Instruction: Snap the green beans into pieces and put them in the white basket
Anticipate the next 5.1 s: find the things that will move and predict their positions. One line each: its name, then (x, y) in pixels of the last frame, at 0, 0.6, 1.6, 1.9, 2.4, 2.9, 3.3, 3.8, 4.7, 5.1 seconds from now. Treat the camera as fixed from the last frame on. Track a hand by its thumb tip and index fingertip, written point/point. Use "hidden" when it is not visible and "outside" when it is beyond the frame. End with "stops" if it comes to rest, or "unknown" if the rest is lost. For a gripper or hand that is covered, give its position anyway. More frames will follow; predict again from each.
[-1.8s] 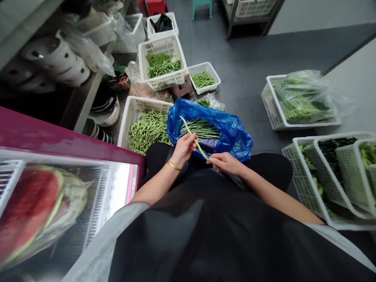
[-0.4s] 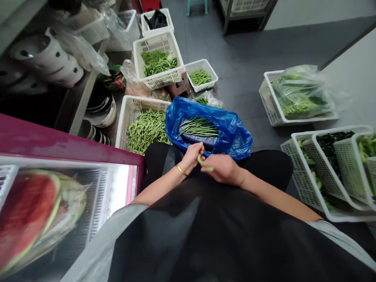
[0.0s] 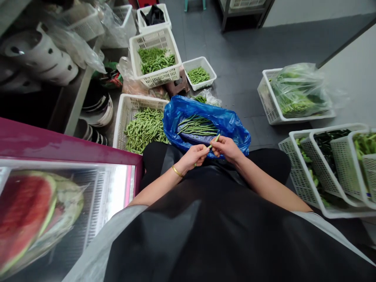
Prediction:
green bean: (211, 146) (206, 159) (182, 131) (181, 139) (204, 146) (196, 150) hidden hidden hidden hidden
green bean: hidden hidden hidden (194, 127) (213, 144) (217, 139) (207, 166) (208, 147) (201, 150) (205, 157)
left hand: (211, 148)/(204, 155) (210, 151)/(203, 158) (189, 127)/(182, 131) (186, 127)/(186, 135) (214, 136)/(214, 139) (212, 152)/(212, 155) (197, 138)/(196, 145) (208, 149)/(206, 153) (207, 144)/(201, 150) (209, 151)/(204, 156)
right hand: (210, 142)/(213, 144) (207, 160)/(209, 161) (203, 138)/(203, 138) (193, 129)/(194, 130) (216, 146)/(217, 150) (220, 139)/(216, 135) (208, 155)/(209, 156) (215, 135)/(216, 136) (208, 145)/(208, 146) (206, 158)/(211, 164)

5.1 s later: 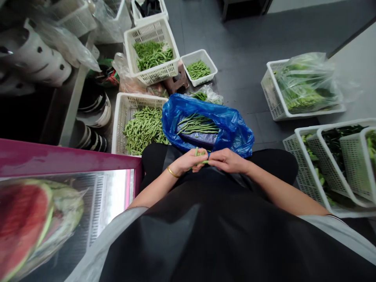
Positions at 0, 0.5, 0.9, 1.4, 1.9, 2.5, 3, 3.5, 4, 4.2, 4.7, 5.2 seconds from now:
green bean: hidden (191, 129) (192, 128) (200, 136) (192, 136) (212, 144) (213, 142) (200, 154) (201, 167) hidden hidden hidden
handful of snapped bean pieces: (197, 154) (183, 147) (186, 148) (191, 149) (191, 146) (199, 162) (196, 155) (192, 148) (202, 161) (202, 164) (182, 147) (182, 149)
left hand: (210, 156)/(204, 159) (191, 139)/(184, 143) (194, 140)/(192, 145) (199, 136)/(200, 142) (204, 142)/(201, 142) (212, 162)/(209, 163) (207, 148)/(202, 150) (205, 150)/(201, 145) (212, 168)/(208, 161) (211, 173)/(205, 165) (191, 143)/(189, 143) (191, 141)/(192, 141)
right hand: (207, 163)/(212, 168) (196, 137)/(196, 135) (204, 128)/(203, 128) (204, 136)/(200, 134) (205, 159)/(207, 164) (214, 143)/(210, 146) (205, 149)/(204, 151) (200, 168)/(205, 171) (211, 158)/(213, 159) (210, 166)/(215, 168) (210, 155)/(217, 156) (202, 147)/(205, 151)

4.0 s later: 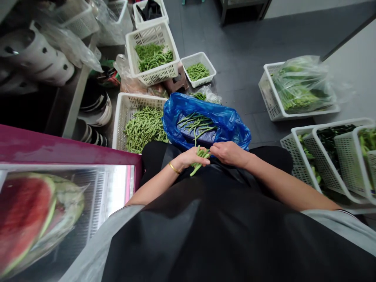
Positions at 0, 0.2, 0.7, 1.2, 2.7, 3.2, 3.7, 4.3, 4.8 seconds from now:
green bean: (196, 138) (196, 138) (196, 138) (200, 136) (205, 155) (204, 148) hidden hidden hidden
green bean: hidden hidden hidden hidden hidden hidden (202, 130) (192, 125) (196, 131)
handful of snapped bean pieces: (200, 157) (201, 161) (181, 144) (182, 146) (187, 149) (197, 154) (201, 154) (184, 146) (196, 147)
left hand: (210, 163)/(206, 157) (209, 168)/(204, 161) (190, 139)/(188, 140) (190, 138)/(191, 138) (198, 147)/(197, 146) (209, 152)/(204, 151) (208, 150)/(207, 149) (192, 139)/(190, 140) (206, 140)/(202, 140)
right hand: (209, 154)/(212, 156) (208, 162)/(213, 164) (208, 152)/(215, 152) (201, 145)/(204, 149) (198, 146)/(202, 154) (207, 144)/(209, 151) (214, 146)/(217, 151) (197, 136)/(197, 136) (212, 152)/(211, 155)

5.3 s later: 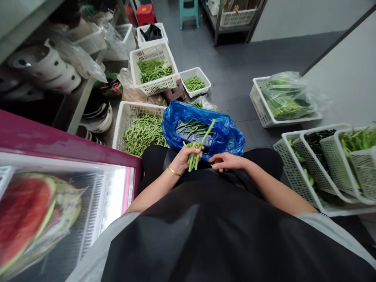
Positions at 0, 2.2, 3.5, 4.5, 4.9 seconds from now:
green bean: hidden hidden (193, 135) (197, 159) (205, 157)
right hand: (211, 163)/(210, 162) (216, 156)/(217, 158) (210, 154)/(211, 160) (199, 157)/(200, 158) (206, 158)/(211, 162)

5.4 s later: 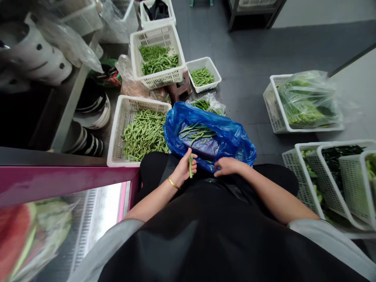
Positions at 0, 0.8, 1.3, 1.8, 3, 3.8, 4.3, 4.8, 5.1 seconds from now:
green bean: (190, 165) (200, 163) (189, 156) (197, 166) hidden hidden hidden hidden hidden
green bean: (200, 138) (213, 149) (192, 143) (205, 149) (204, 178) hidden hidden hidden hidden
green bean: hidden hidden hidden (212, 155) (212, 155) (212, 155) (200, 151) (201, 151) (216, 167)
handful of snapped bean pieces: hidden hidden hidden hidden (192, 159) (187, 165) (190, 165) (195, 167) (198, 177)
left hand: (195, 148)/(198, 158) (212, 152)/(210, 153) (199, 146)/(196, 147) (207, 156)/(208, 156) (203, 157)/(199, 160) (200, 163)/(193, 164) (199, 155)/(201, 159) (209, 162)/(206, 163) (211, 178)/(209, 178)
right hand: (209, 167)/(211, 166) (208, 169)/(205, 169) (209, 152)/(208, 159) (210, 184)/(214, 189) (207, 171)/(211, 171) (218, 181)/(217, 176) (205, 156)/(203, 155) (218, 184)/(217, 184) (221, 150)/(219, 151)

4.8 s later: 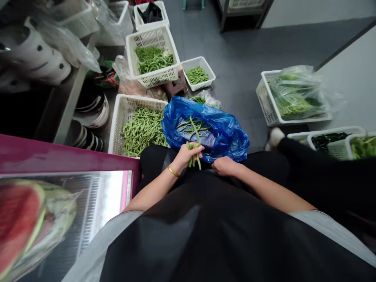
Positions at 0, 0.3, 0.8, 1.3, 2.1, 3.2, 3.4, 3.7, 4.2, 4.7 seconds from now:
green bean: (197, 136) (211, 148) (205, 158) (200, 154) hidden hidden hidden hidden hidden hidden
green bean: hidden hidden hidden hidden (197, 126) (204, 139) (212, 145) (206, 148) (195, 156) (205, 161)
handful of snapped bean pieces: (193, 154) (195, 162) (195, 160) (196, 158) (187, 149) (194, 156) (198, 162) (186, 150) (191, 152) (197, 161)
left hand: (205, 147)/(203, 150) (207, 161)/(206, 162) (203, 154)/(201, 156) (203, 147)/(199, 152) (195, 147)/(194, 147) (206, 153)/(206, 153) (210, 162)/(206, 164) (192, 139)/(190, 145) (201, 148)/(196, 148) (208, 161)/(205, 158)
right hand: (215, 171)/(215, 171) (215, 135)/(214, 138) (205, 155)/(207, 157) (196, 160)/(199, 161) (207, 161)/(211, 164) (212, 167)/(212, 164) (216, 140)/(213, 138) (214, 145)/(213, 147) (197, 158)/(197, 158) (205, 162)/(204, 161)

